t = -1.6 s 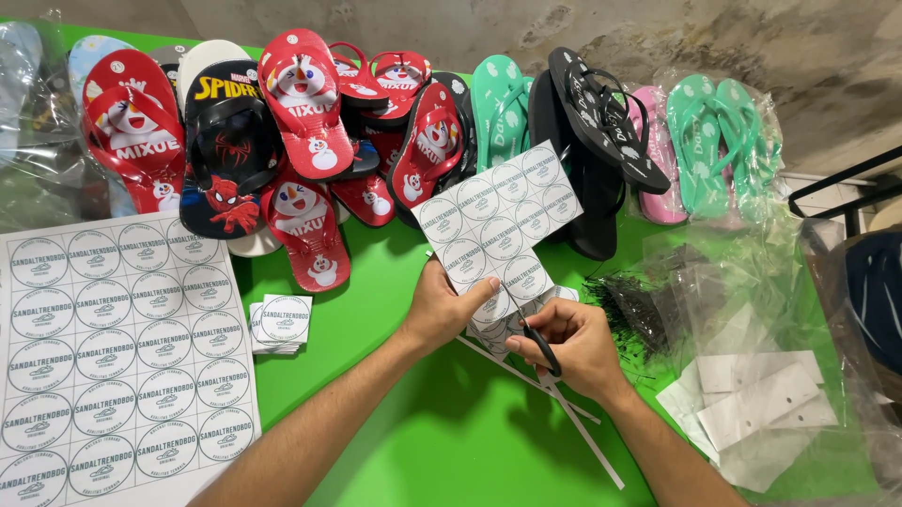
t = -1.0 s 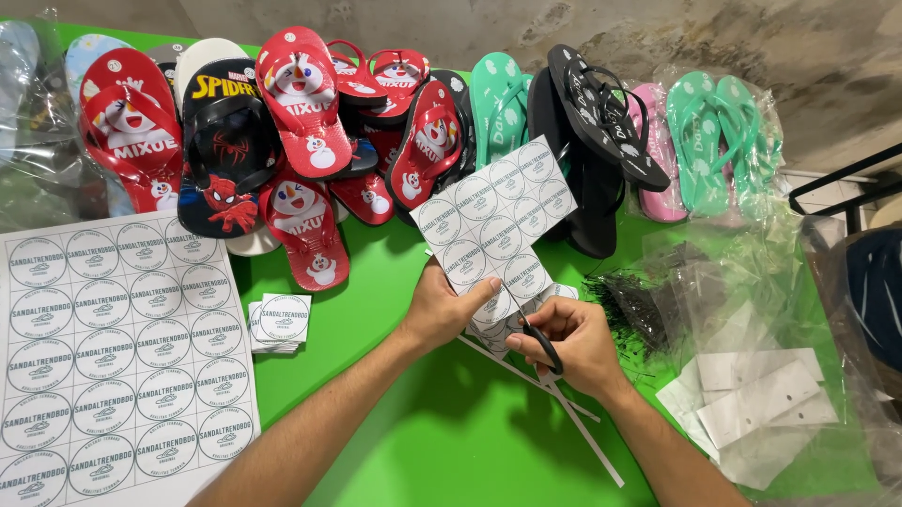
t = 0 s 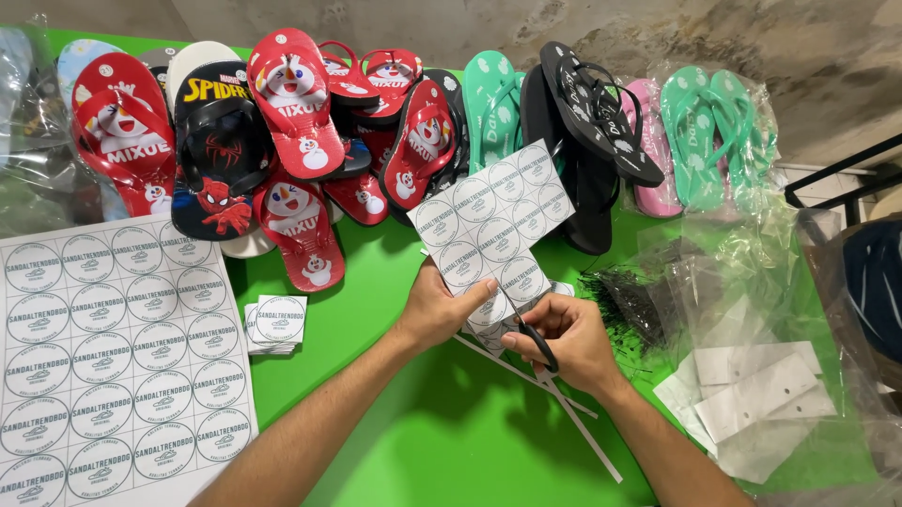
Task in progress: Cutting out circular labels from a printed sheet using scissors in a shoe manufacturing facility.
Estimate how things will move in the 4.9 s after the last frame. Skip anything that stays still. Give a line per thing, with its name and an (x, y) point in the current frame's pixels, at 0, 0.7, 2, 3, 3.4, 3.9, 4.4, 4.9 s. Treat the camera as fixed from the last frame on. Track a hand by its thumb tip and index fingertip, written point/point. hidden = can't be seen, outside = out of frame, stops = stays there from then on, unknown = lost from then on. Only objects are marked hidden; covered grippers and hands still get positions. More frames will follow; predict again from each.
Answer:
partly cut printed label sheet: (489, 225) (492, 229) (493, 230) (492, 228) (490, 229) (490, 231) (474, 226) (468, 224)
black-handled scissors: (524, 325) (523, 330) (521, 327) (521, 326) (522, 327) (521, 326) (522, 327) (559, 291)
left hand: (494, 273)/(489, 256) (498, 278)/(493, 261) (495, 283)/(493, 266) (495, 279)/(493, 262) (496, 282)/(494, 264) (489, 271)/(488, 258) (474, 268)/(472, 248) (490, 274)/(477, 242)
right hand: (505, 343)/(517, 326) (504, 345)/(517, 328) (501, 343)/(516, 326) (502, 344)/(517, 327) (502, 344)/(517, 327) (502, 344)/(518, 327) (499, 343)/(516, 316) (526, 306)/(543, 284)

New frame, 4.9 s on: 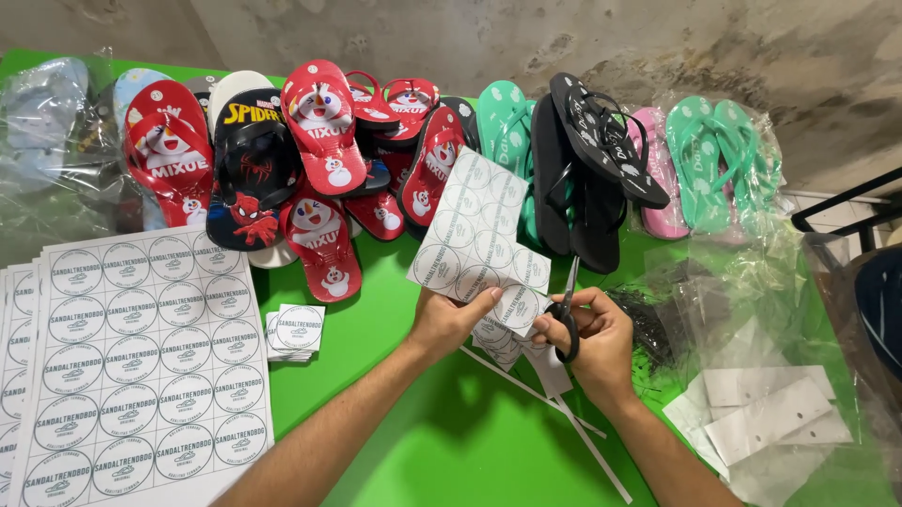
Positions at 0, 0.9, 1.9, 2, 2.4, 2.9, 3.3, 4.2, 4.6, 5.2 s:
partly cut printed label sheet: (479, 239) (492, 249) (495, 246) (492, 247) (460, 232) (436, 214) (436, 217) (454, 221) stops
black-handled scissors: (567, 306) (578, 309) (565, 313) (564, 314) (579, 304) (529, 341) (524, 337) stops
left hand: (499, 287)/(487, 257) (514, 300)/(516, 308) (506, 292)/(507, 292) (506, 289)/(506, 285) (488, 277)/(479, 256) (487, 273)/(482, 282) (488, 282)/(495, 299) (503, 289)/(506, 300) stops
right hand: (534, 319)/(551, 299) (544, 311)/(569, 293) (532, 317)/(557, 292) (532, 318)/(556, 293) (543, 310)/(567, 290) (507, 359)/(511, 340) (502, 358)/(505, 338) stops

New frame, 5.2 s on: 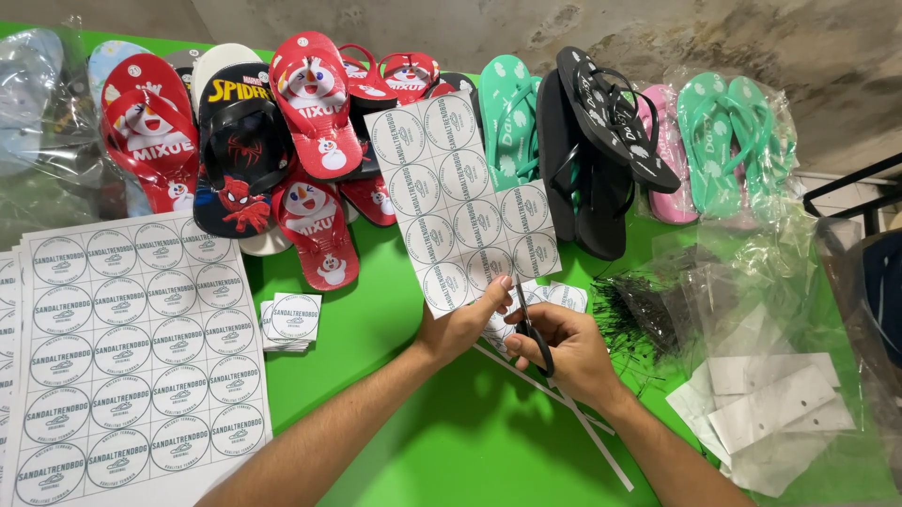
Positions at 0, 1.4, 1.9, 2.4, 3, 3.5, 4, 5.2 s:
partly cut printed label sheet: (454, 204) (456, 207) (459, 209) (462, 211) (464, 212) (465, 212) (470, 214) (476, 216)
left hand: (504, 277)/(506, 289) (508, 281)/(510, 291) (511, 281)/(511, 296) (514, 281)/(512, 296) (515, 283)/(512, 296) (516, 278)/(513, 291) (525, 274)/(521, 290) (526, 277)/(520, 289)

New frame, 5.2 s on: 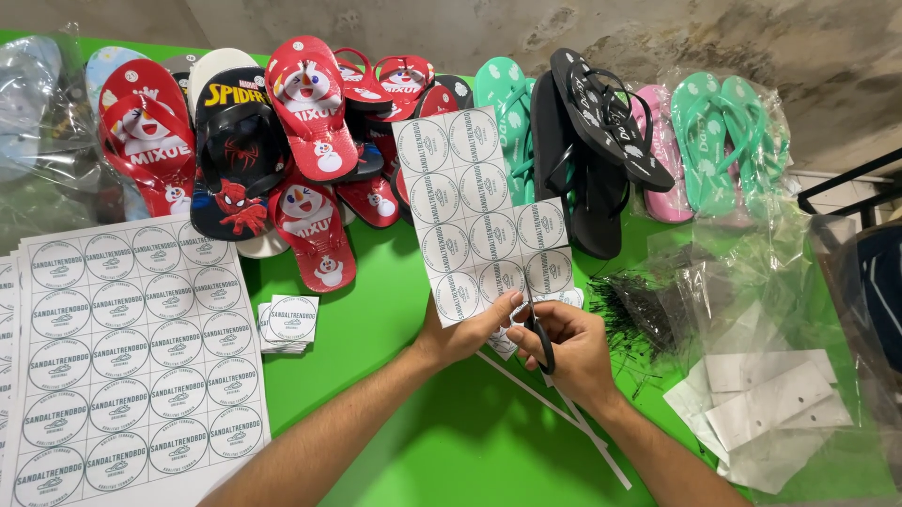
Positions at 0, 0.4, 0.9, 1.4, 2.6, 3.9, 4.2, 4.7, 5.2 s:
partly cut printed label sheet: (471, 217) (472, 216) (475, 216) (477, 218) (474, 214) (490, 215) (485, 212) (472, 209) (516, 225)
black-handled scissors: (534, 320) (534, 319) (535, 318) (535, 318) (536, 316) (564, 304) (558, 305) (553, 305) (578, 306)
left hand: (521, 276)/(516, 288) (520, 278)/(515, 290) (522, 280)/(516, 290) (522, 281)/(516, 291) (518, 278)/(512, 289) (535, 302)/(526, 272) (530, 292)/(519, 265) (522, 291)/(515, 263) (527, 314)/(520, 309)
right hand: (509, 331)/(518, 319) (510, 332)/(522, 314) (510, 331)/(526, 314) (510, 330)/(527, 314) (509, 327)/(524, 314) (527, 313)/(549, 287) (524, 318)/(541, 290) (519, 323)/(538, 292) (538, 313)/(565, 289)

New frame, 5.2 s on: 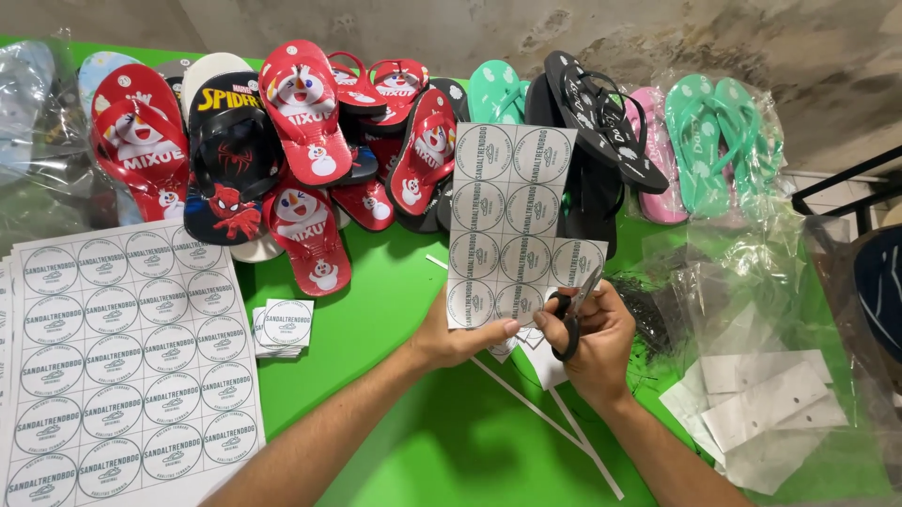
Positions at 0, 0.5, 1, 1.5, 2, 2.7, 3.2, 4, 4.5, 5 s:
partly cut printed label sheet: (510, 228) (496, 257) (474, 239) (493, 256) stops
black-handled scissors: (574, 308) (569, 307) (547, 310) (559, 335) (559, 336) (556, 335) stops
left hand: (522, 317)/(515, 312) (500, 279)/(503, 275) (484, 270)/(484, 250) (508, 291)/(507, 278) stops
right hand: (534, 316)/(561, 292) (534, 318)/(554, 291) (523, 325)/(532, 304) (523, 331)/(535, 310) (525, 335)/(535, 313) (524, 335)/(535, 312) (525, 334)/(537, 316) stops

